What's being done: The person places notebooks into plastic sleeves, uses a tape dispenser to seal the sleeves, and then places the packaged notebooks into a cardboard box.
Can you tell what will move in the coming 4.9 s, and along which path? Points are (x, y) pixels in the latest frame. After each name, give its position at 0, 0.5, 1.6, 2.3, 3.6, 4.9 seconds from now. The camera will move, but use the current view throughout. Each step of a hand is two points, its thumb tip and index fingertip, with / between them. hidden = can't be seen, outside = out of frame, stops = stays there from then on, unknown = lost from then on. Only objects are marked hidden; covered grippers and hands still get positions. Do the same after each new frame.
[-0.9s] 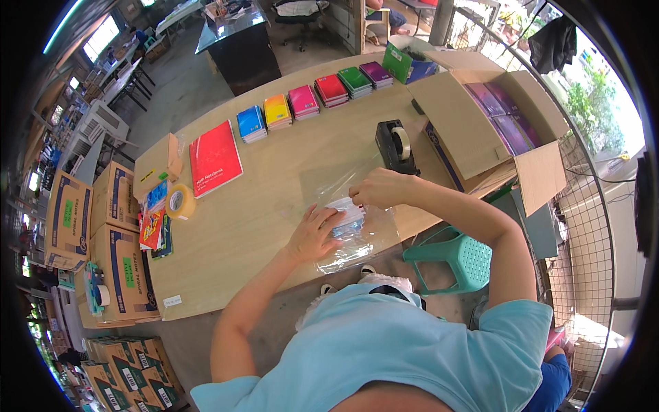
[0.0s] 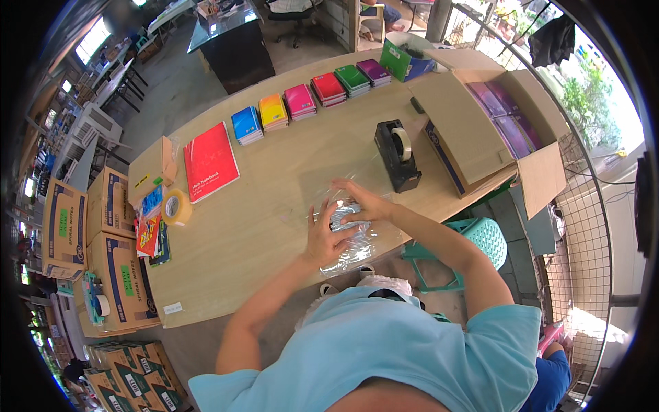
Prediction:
left hand: (351, 252)/(362, 226) (355, 238)/(346, 222) (347, 229)/(333, 209) (357, 237)/(341, 219) (346, 220)/(337, 205) (349, 224)/(346, 225)
right hand: (345, 223)/(330, 195) (347, 219)/(339, 177) (346, 222)/(339, 177) (346, 223)/(337, 178) (350, 204)/(343, 185) (416, 184)/(417, 188)

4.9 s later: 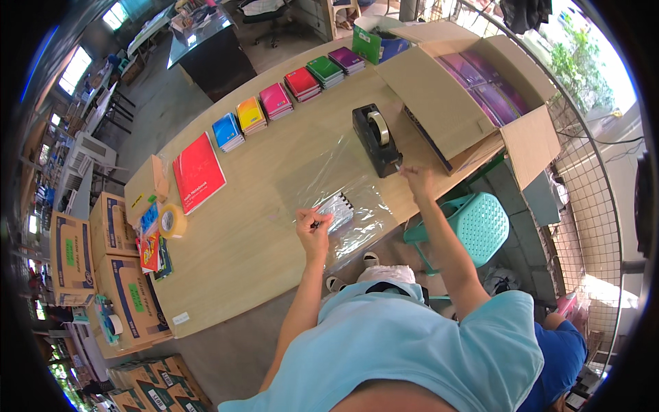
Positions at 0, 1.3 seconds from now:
left hand: (331, 217)/(327, 218) (339, 231)/(309, 195)
right hand: (398, 167)/(399, 171) (341, 218)/(362, 206)

